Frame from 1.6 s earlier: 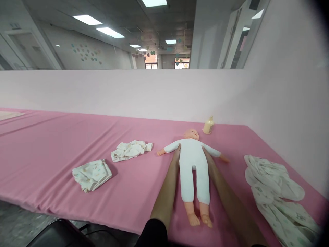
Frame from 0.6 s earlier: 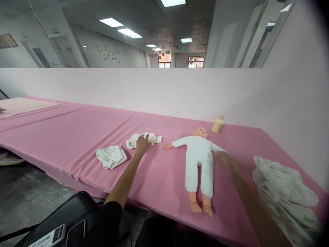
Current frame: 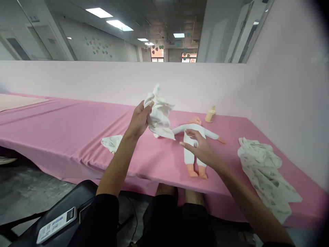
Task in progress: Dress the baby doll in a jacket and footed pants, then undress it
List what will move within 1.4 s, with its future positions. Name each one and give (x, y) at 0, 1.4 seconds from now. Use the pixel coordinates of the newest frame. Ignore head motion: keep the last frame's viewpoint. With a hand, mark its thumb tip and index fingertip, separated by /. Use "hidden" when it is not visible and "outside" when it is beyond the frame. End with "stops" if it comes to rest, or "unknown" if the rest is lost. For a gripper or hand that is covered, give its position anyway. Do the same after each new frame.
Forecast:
white baby jacket: (159, 115) (172, 224)
left hand: (153, 104)/(154, 105) (162, 202)/(162, 179)
right hand: (183, 144)/(186, 132) (173, 194)/(165, 191)

